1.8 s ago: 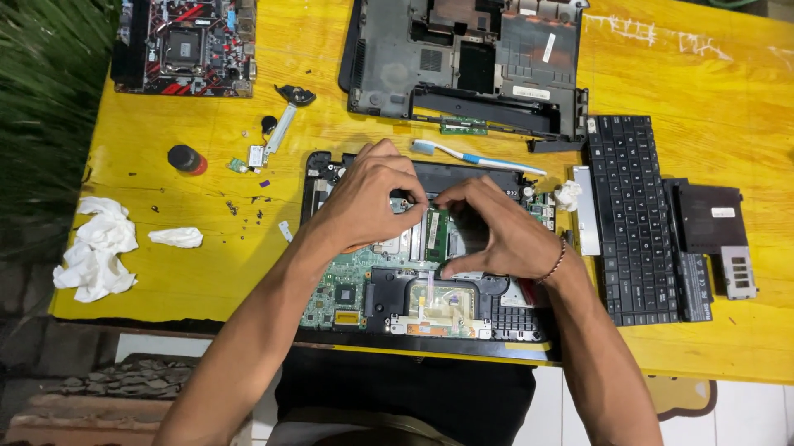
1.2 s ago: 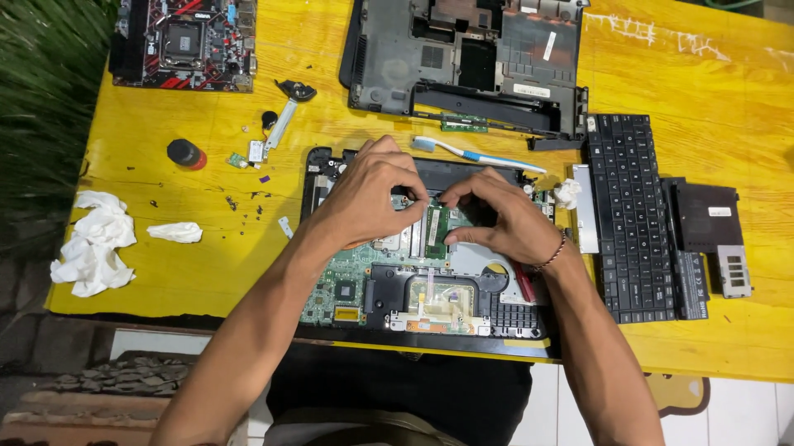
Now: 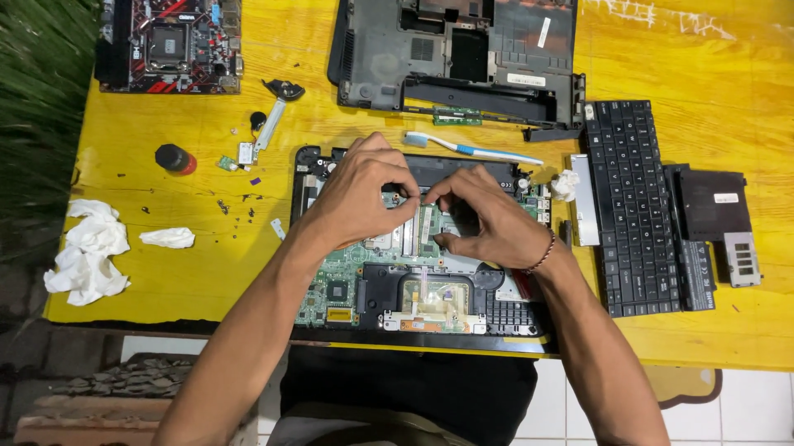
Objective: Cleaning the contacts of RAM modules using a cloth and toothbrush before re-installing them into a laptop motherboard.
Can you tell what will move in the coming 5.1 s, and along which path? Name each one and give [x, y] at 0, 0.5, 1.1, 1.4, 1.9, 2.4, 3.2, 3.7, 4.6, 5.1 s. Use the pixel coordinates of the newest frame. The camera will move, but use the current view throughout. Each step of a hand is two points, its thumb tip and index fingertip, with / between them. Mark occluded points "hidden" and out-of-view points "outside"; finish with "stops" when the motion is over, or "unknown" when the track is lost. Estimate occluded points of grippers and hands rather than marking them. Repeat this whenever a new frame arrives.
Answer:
left hand: [418, 197]/[412, 204] [418, 199]/[411, 205] [418, 201]/[411, 205] [419, 202]/[414, 205] [418, 199]/[417, 202] [415, 198]/[416, 197] [244, 155]/[241, 136] [325, 196]/[326, 180] [448, 158]/[454, 144] [463, 155]/[466, 136]
right hand: [438, 243]/[426, 203] [440, 245]/[429, 205] [443, 233]/[436, 201] [442, 231]/[438, 199] [463, 178]/[466, 175] [492, 158]/[495, 155] [498, 153]/[502, 144] [586, 132]/[593, 129] [515, 142]/[512, 135] [516, 142]/[514, 137]

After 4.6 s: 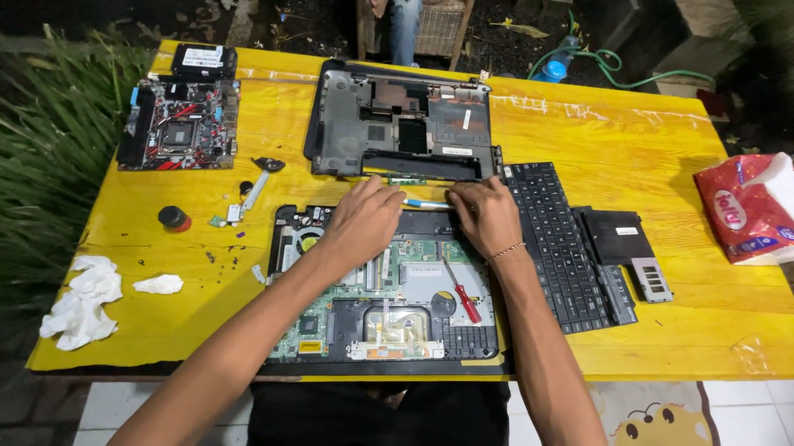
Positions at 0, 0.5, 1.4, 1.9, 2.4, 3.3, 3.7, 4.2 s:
green RAM module: [406, 181] [412, 184] [410, 189] [415, 204] [408, 218] stops
left hand: [399, 209]/[403, 199] [411, 207]/[412, 193] [400, 203]/[399, 194] [404, 210]/[408, 197] [394, 214]/[399, 210] [384, 224]/[385, 221] [380, 219]/[385, 221] [377, 207]/[381, 217]
right hand: [452, 197]/[450, 192] [454, 196]/[452, 193] [456, 193]/[456, 193] [443, 199]/[439, 185] [421, 216]/[421, 208] [411, 217]/[415, 196] [419, 208]/[420, 215] [425, 204]/[424, 213]

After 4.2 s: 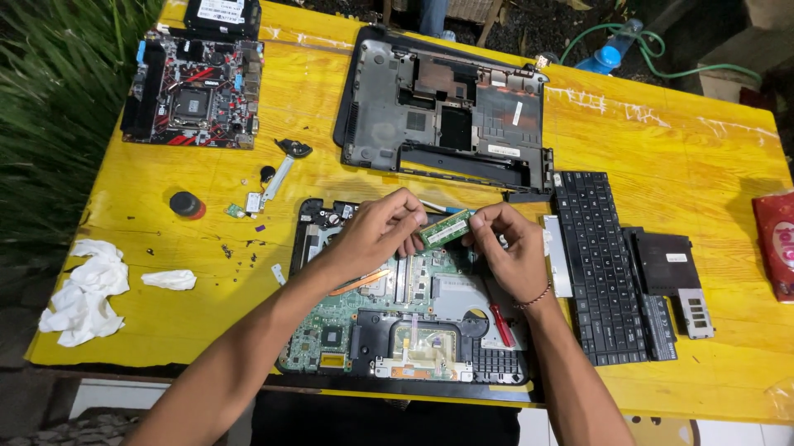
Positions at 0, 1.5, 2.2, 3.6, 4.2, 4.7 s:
green RAM module: [445, 229] [428, 215] [435, 246] [437, 255] stops
small crumpled white tissue: hidden [538, 234] [459, 240] [458, 255] [456, 247] [453, 246]
left hand: [419, 216]/[421, 226] [414, 210]/[417, 203] [431, 231]/[435, 213] [440, 241]/[444, 230] stops
right hand: [473, 218]/[469, 227] [539, 240]/[539, 225] [456, 236]/[455, 221] [452, 244]/[449, 244] [451, 238]/[452, 226] [452, 239]/[448, 230]

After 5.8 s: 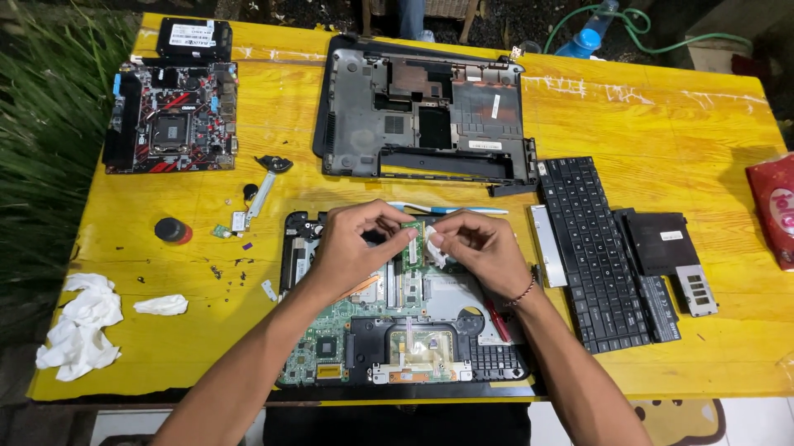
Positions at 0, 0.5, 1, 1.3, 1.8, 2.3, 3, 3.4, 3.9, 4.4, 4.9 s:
green RAM module: [413, 245] [416, 246] [410, 235] [410, 235] [415, 237] [409, 231] stops
left hand: [413, 232]/[413, 220] [416, 232]/[416, 219] [407, 237]/[405, 213] [411, 235]/[405, 213] [414, 239]/[407, 216] [407, 230]/[400, 210] stops

